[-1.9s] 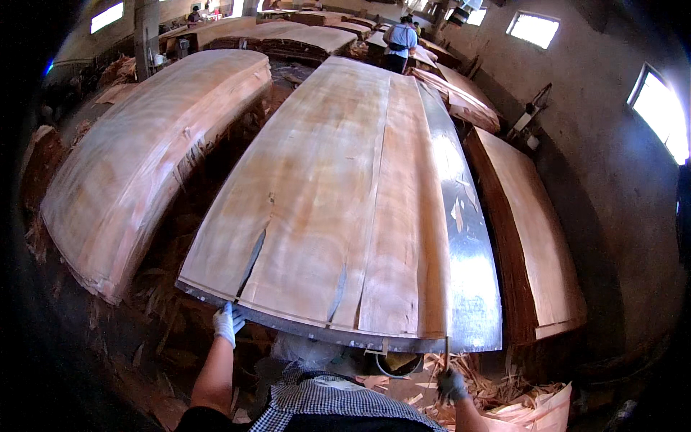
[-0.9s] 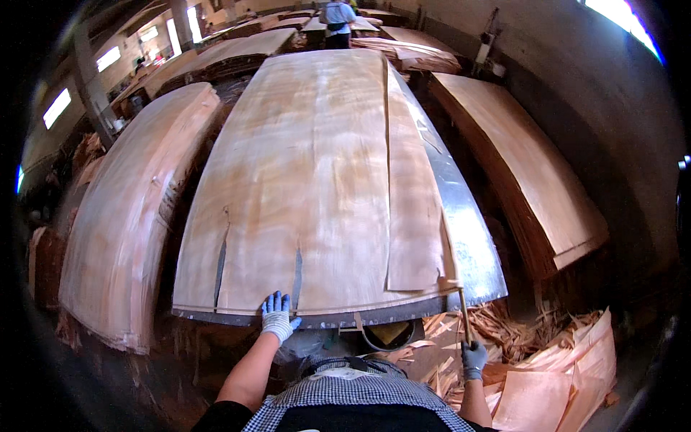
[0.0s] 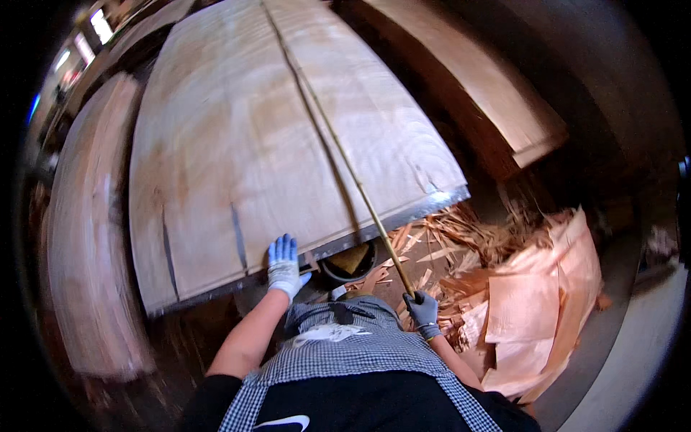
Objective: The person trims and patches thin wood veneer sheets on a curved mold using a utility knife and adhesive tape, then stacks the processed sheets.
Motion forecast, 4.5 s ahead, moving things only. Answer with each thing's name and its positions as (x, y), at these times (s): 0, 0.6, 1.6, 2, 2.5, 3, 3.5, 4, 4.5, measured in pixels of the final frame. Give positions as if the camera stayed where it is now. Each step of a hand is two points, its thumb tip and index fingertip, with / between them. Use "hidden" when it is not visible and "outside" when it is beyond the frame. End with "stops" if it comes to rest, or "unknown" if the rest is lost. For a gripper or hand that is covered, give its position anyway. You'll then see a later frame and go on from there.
long bamboo stick: (336, 143) (276, 120) (292, 153) stops
large pink veneer piece: hidden (546, 311) (546, 311) (533, 385) (542, 337) (235, 241) (192, 249) (158, 244) (128, 236)
left hand: (310, 276)/(292, 240) (231, 276)/(209, 264) (238, 257)/(232, 243) (350, 290)/(356, 272) (476, 321)/(476, 318) (208, 238)/(208, 233) (187, 244)/(195, 244) (180, 243)/(187, 241) (148, 224)/(147, 216)
right hand: (407, 296)/(413, 299) (350, 261)/(355, 267) (436, 359)/(439, 355) (505, 388)/(503, 387) (446, 350)/(442, 341) (423, 326)/(416, 319) (317, 337)/(312, 328) (222, 324)/(225, 306) (191, 321)/(193, 314)

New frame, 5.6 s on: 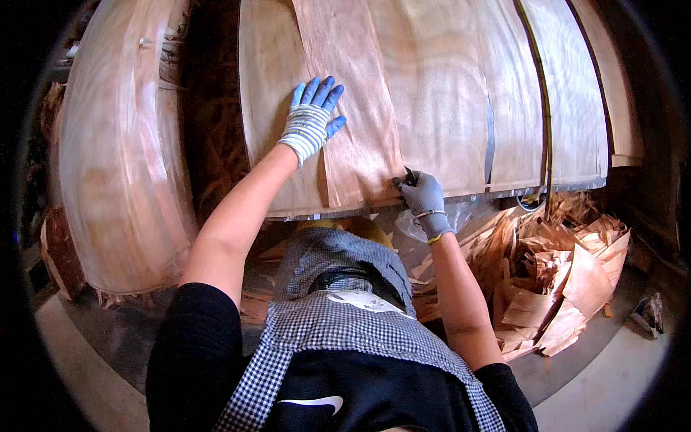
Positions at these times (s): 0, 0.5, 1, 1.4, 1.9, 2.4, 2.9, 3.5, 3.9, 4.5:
large pink veneer piece: (351, 97) (355, 94) (355, 95) (347, 55) (350, 29) (360, 46) (352, 38) (346, 38) (352, 47) (351, 17)
black utility knife: (410, 175) (400, 180) (404, 191) (396, 169) (360, 82) (332, 83) (382, 211) (386, 114) (373, 246) (340, 154)
right hand: (398, 184)/(406, 184) (387, 185)/(394, 190) (390, 195)/(394, 203) (390, 175)/(397, 162) (353, 90)/(362, 89) (336, 100)/(340, 100) (382, 216)/(385, 203) (386, 131)/(394, 130) (368, 259)/(374, 250) (344, 169)/(348, 164)

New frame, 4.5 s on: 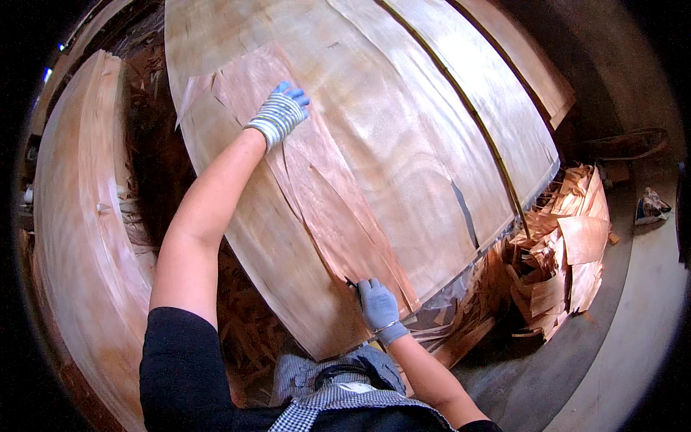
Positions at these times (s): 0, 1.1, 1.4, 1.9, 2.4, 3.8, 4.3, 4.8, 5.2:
large pink veneer piece: (306, 157) (234, 12) (559, 76) (478, 84) (432, 180) hidden (451, 183) (458, 166) (453, 172)
black utility knife: (352, 284) (347, 279) (422, 241) (525, 159) (495, 204) (512, 209) (499, 230) (442, 158) (439, 196)
right hand: (362, 295)/(363, 290) (349, 283)/(350, 279) (409, 255)/(401, 246) (509, 163)/(496, 149) (485, 214)/(486, 209) (500, 213)/(501, 204) (491, 237)/(488, 225) (436, 168)/(438, 170) (444, 214)/(444, 211)

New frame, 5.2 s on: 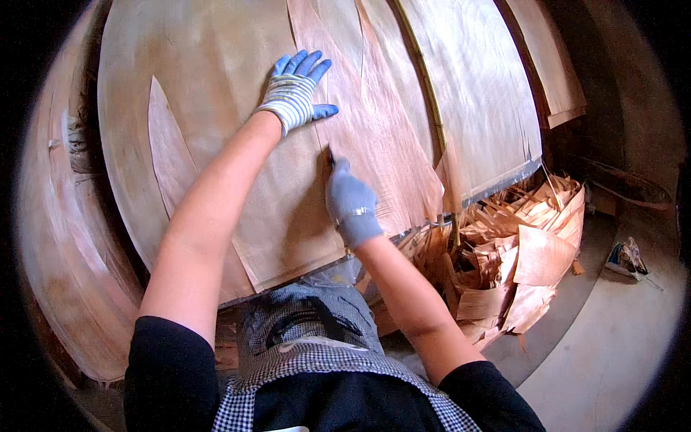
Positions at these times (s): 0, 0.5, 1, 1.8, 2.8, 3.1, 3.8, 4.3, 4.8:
large pink veneer piece: (378, 130) (371, 112) (371, 130) (380, 110) (493, 106) stops
black utility knife: (330, 158) (366, 145) (394, 269) (361, 199) stops
white tape strip: hidden hidden hidden hidden hidden hidden hidden (363, 320) (388, 289)
left hand: (328, 99)/(327, 61) (328, 109)/(327, 60) (326, 111)/(323, 61) (326, 112)/(324, 58) (315, 309)/(313, 297) (298, 322)/(296, 312) (280, 336)/(278, 325) (360, 313)/(369, 314) (376, 255)/(386, 263)
right hand: (339, 182)/(344, 177) (370, 162)/(373, 155) (394, 277)/(397, 267) (415, 169)/(423, 160) (401, 263)/(399, 253) (347, 285)/(345, 279) (344, 269)/(341, 260) (375, 339)/(371, 331) (406, 288)/(401, 288)

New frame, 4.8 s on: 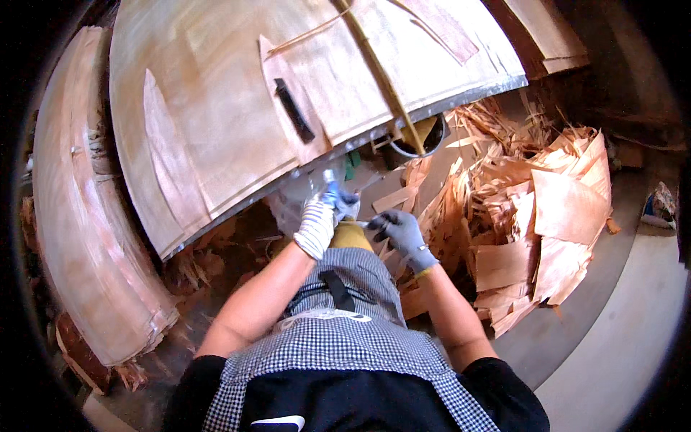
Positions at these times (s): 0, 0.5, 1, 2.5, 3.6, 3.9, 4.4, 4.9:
white tape strip: (354, 222) (401, 152) (502, 175) (213, 95) (252, 151) (249, 142) (244, 146) (251, 145)
pointed pink veneer patch: (171, 151) (171, 151) (171, 151) (171, 151) (171, 151) (179, 139) (175, 153) (179, 164)
left hand: (331, 180)/(346, 191) (401, 160)/(399, 143) (418, 160)/(406, 142) (162, 86)/(160, 76) (176, 164)/(164, 153) (170, 170)/(158, 160) (211, 203)/(193, 195) (220, 244)/(212, 231)
right hand: (378, 222)/(375, 226) (424, 136)/(429, 138) (603, 220)/(601, 221) (172, 70)/(190, 62) (168, 148)/(177, 145) (175, 109)/(179, 111) (175, 128)/(179, 128) (173, 126)/(179, 127)

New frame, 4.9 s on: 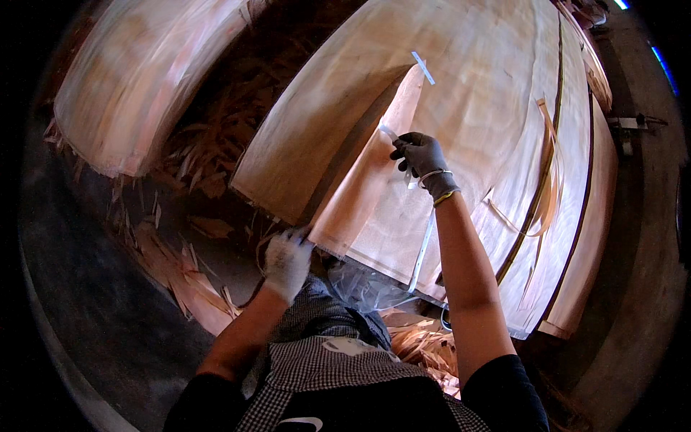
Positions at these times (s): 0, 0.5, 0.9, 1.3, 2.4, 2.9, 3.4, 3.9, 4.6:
white tape strip: (423, 248) (419, 263) (432, 211) (418, 276) (380, 230) (408, 234) (419, 258) (320, 210) (398, 301)
pointed pink veneer patch: (367, 173) (361, 167) (372, 145) stops
left hand: (304, 252)/(310, 235) (296, 195)/(299, 178) (343, 170)/(354, 157) (336, 226)/(348, 205) (340, 168)/(348, 144) (380, 186)/(392, 171) (340, 252)/(352, 232) (304, 227)/(301, 200) (405, 237)/(421, 221)
right hand: (396, 141)/(394, 145) (381, 150)/(379, 151) (353, 194)/(356, 190) (365, 346)/(347, 338) (363, 158)/(366, 163) (417, 186)/(416, 184) (359, 239)/(360, 237) (320, 209)/(322, 207) (369, 351)/(370, 350)

